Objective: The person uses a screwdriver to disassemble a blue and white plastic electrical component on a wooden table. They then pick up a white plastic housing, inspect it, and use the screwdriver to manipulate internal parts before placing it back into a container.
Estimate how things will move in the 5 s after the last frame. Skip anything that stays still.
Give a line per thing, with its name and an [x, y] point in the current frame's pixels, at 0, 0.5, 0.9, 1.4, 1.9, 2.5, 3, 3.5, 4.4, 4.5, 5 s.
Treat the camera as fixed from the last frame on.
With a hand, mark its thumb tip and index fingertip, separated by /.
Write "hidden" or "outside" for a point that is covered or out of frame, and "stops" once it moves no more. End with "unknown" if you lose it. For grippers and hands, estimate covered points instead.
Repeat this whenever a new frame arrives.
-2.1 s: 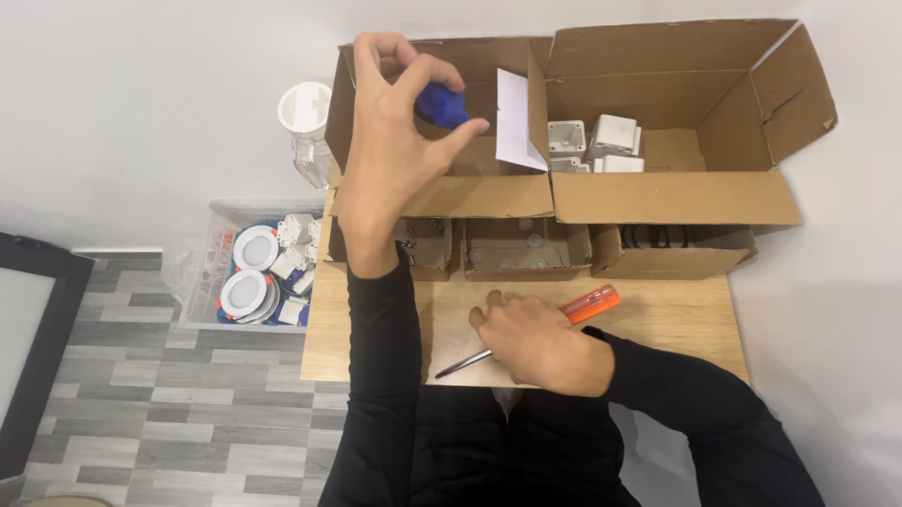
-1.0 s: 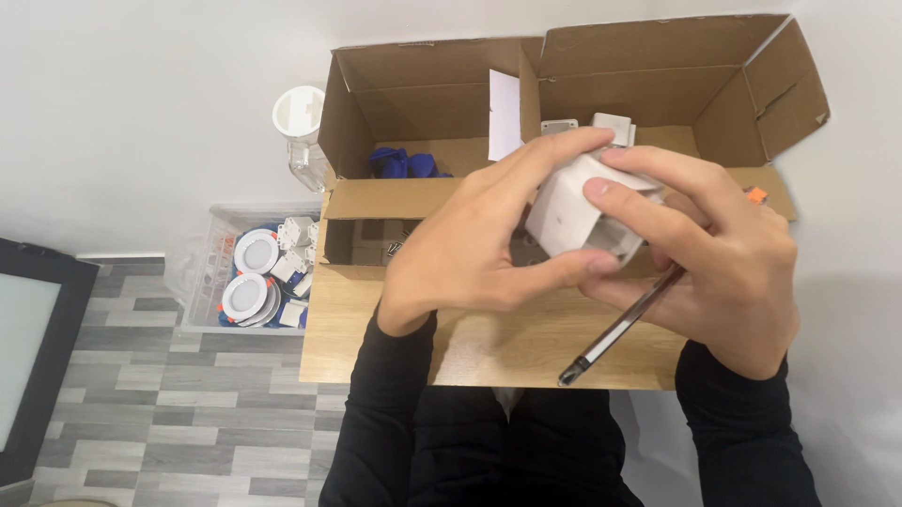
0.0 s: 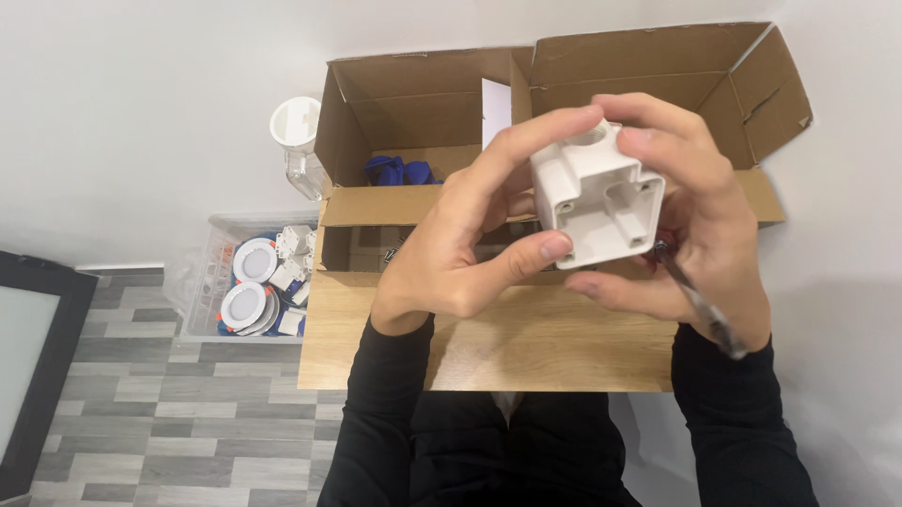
white plastic housing: [598, 197] [598, 189] [600, 189] [599, 183] [594, 185] [592, 185] [595, 183] [595, 182] stops
orange-handled screwdriver: [671, 265] [720, 237] [718, 239] [718, 231] [709, 235] [707, 230] [711, 223] [711, 221] [710, 218] stops
left hand: [571, 239]/[587, 120] [580, 236]/[612, 153] [582, 238]/[620, 165] [583, 236]/[622, 163] [580, 241]/[618, 170] [579, 240]/[620, 165] [586, 239]/[627, 169] [589, 238]/[627, 167] [589, 234]/[626, 165] stops
right hand: [567, 280]/[626, 141] [646, 200]/[628, 117] [649, 202]/[620, 132] [646, 197]/[622, 131] [640, 207]/[619, 132] [640, 204]/[617, 131] [645, 193]/[611, 126] [648, 187]/[614, 120] [646, 183]/[613, 115] stops

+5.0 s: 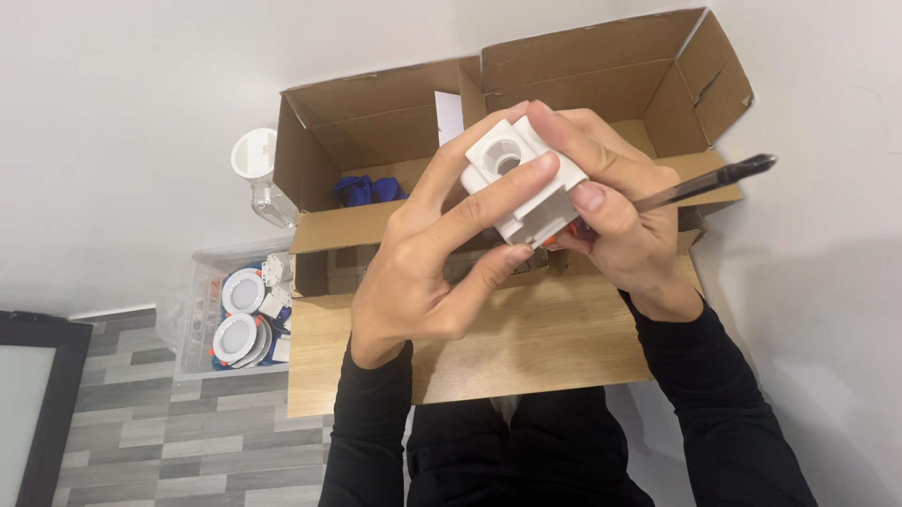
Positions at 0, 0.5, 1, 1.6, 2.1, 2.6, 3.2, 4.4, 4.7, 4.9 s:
white plastic housing: [523, 183] [520, 180] [521, 174] [520, 172] [530, 167] [528, 166] [530, 166] [535, 172] stops
orange-handled screwdriver: [643, 206] [636, 193] [631, 178] [627, 173] [595, 205] [587, 201] [587, 188] [596, 206] stops
left hand: [522, 235]/[546, 168] [520, 230]/[542, 163] [522, 224]/[543, 151] [521, 221]/[537, 147] [527, 220]/[538, 140] [528, 215]/[544, 140] [530, 208]/[548, 138] [529, 220]/[541, 138] stops
right hand: [577, 178]/[538, 118] [573, 173]/[522, 128] [573, 166]/[523, 122] [569, 160]/[521, 114] [529, 200]/[519, 102] [525, 199]/[515, 112] [528, 199]/[519, 114] [521, 205]/[513, 110] stops

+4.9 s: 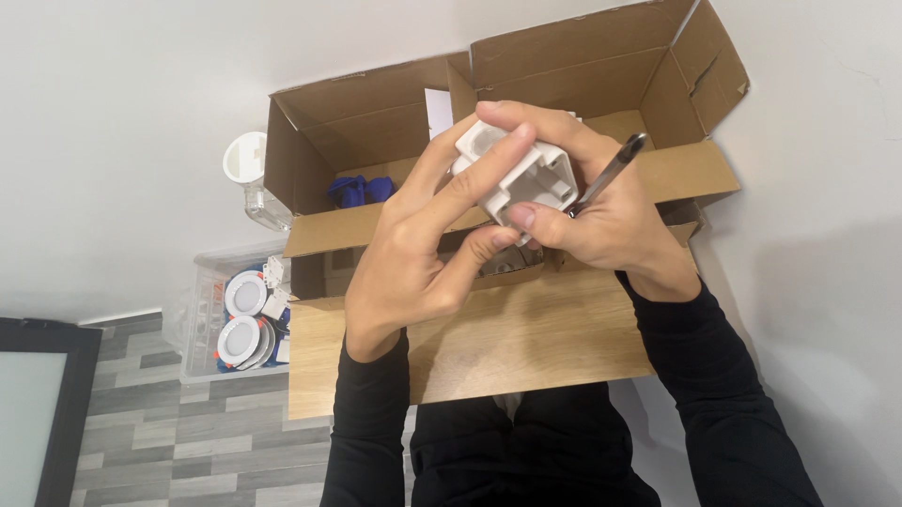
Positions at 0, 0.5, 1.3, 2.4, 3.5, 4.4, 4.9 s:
white plastic housing: [514, 175] [518, 178] [517, 176] [513, 175] [514, 175] [502, 193] [503, 227]
orange-handled screwdriver: [579, 206] [577, 206] [579, 204] [577, 205] [576, 206] [662, 219] [666, 229]
left hand: [510, 221]/[520, 141] [517, 223]/[525, 139] [514, 225]/[525, 137] [510, 221]/[522, 135] [510, 221]/[521, 136] [478, 257]/[446, 167] [532, 293]/[469, 219]
right hand: [509, 208]/[492, 112] [513, 210]/[491, 130] [514, 202]/[488, 133] [513, 200]/[491, 129] [513, 203]/[491, 132] [575, 220]/[542, 157] [586, 219]/[541, 177]

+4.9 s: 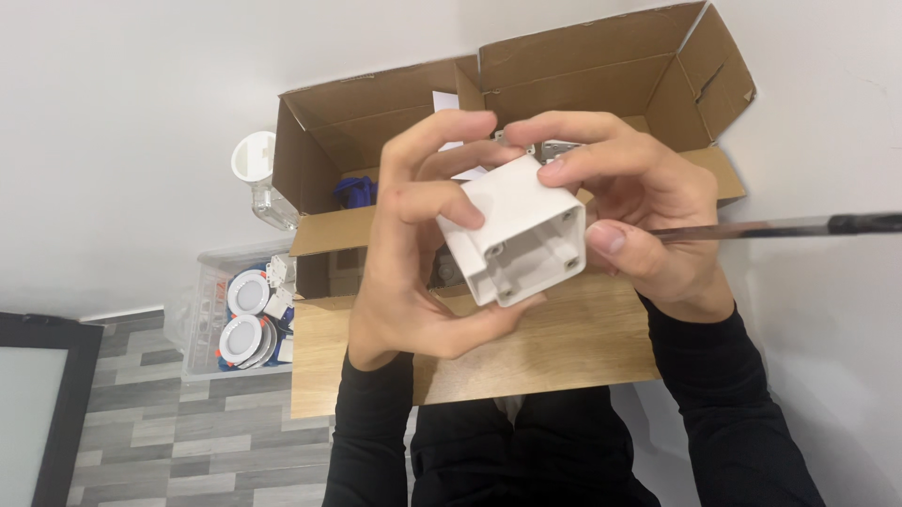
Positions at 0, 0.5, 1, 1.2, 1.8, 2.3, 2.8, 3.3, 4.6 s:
white plastic housing: [514, 230] [514, 251] [513, 252] [514, 253] [512, 251] [511, 248] stops
orange-handled screwdriver: [676, 234] [623, 256] [624, 254] [622, 252] [614, 245] [613, 242] stops
left hand: [541, 295]/[482, 221] [556, 254]/[523, 172] [565, 247]/[567, 205] [561, 247]/[565, 211] [557, 239]/[566, 207] [557, 242]/[562, 205] [551, 236]/[564, 203] [551, 238]/[563, 204] [566, 232]/[568, 202]
right hand: [596, 223]/[552, 181] [545, 250]/[539, 183] [552, 245]/[554, 193] [550, 248]/[556, 197] [546, 246]/[561, 213] [544, 244]/[565, 216] [542, 241]/[564, 215] [543, 245]/[561, 216] [544, 240]/[561, 207]

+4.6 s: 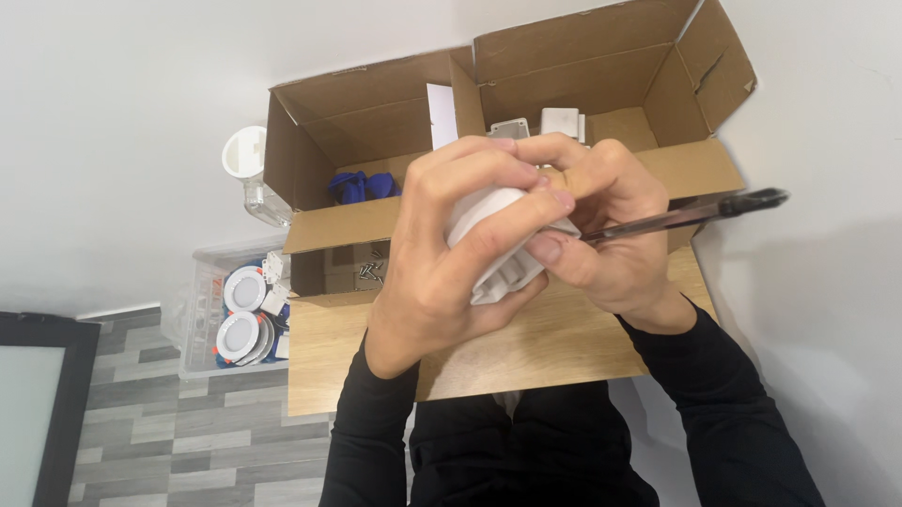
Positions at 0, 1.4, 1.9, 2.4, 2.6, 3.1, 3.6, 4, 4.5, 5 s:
white plastic housing: [509, 242] [511, 238] [509, 236] [505, 237] [504, 239] [505, 236] [498, 237] [482, 223] [501, 235] [511, 242]
orange-handled screwdriver: [607, 234] [608, 228] [607, 222] [606, 228] [608, 229] [605, 229] [713, 200] [717, 265] [653, 276] [647, 292]
left hand: [560, 229]/[561, 198] [564, 213]/[561, 188] [560, 207]/[560, 190] [555, 208]/[553, 189] [558, 210]/[553, 192] [553, 205]/[553, 190] [550, 271]/[516, 177] [505, 275]/[418, 200] [511, 268]/[493, 188] [526, 278]/[492, 205]
right hand: [538, 238]/[555, 203] [553, 225]/[555, 194] [552, 225]/[559, 197] [548, 224]/[552, 198] [549, 226]/[554, 201] [550, 226]/[553, 201] [647, 176]/[617, 165] [581, 254]/[623, 199] [545, 260]/[568, 226] [561, 253]/[563, 262]

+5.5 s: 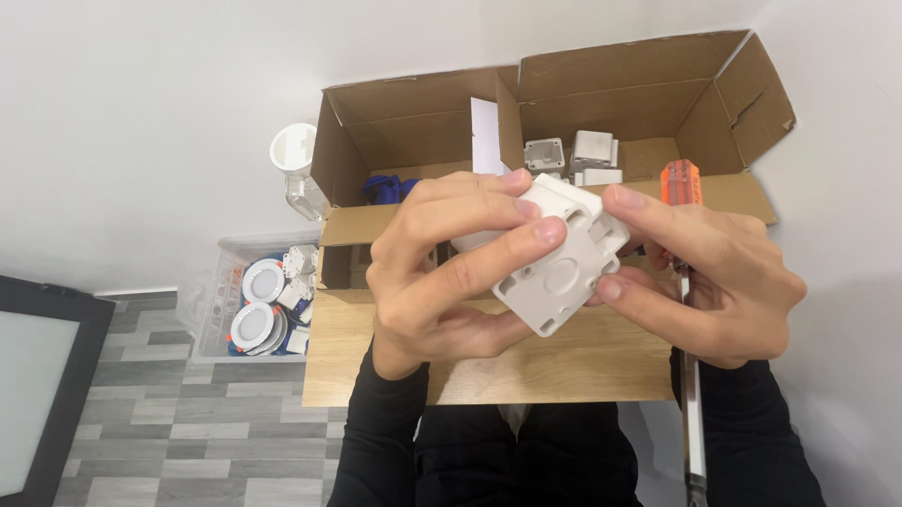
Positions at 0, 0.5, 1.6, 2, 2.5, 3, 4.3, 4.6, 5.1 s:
white plastic housing: [552, 252] [548, 248] [540, 234] [538, 236] [540, 231] [543, 233] [546, 171] [539, 146] [577, 161]
orange-handled screwdriver: [686, 303] [686, 302] [672, 306] [667, 306] [663, 303] [655, 295] [740, 258] [799, 225] [647, 174]
left hand: [579, 276]/[549, 231] [574, 271]/[545, 232] [566, 252]/[538, 219] [566, 258]/[536, 220] [564, 256]/[534, 210] [556, 248]/[529, 200] [561, 214]/[528, 134] [541, 190]/[529, 90] [586, 191]/[562, 120]
right hand: [615, 259]/[610, 274] [629, 250]/[614, 268] [629, 243]/[598, 254] [606, 252]/[595, 258] [627, 236]/[596, 254] [585, 234]/[586, 251] [657, 200]/[677, 208] [722, 164]/[703, 161] [610, 169]/[609, 102]

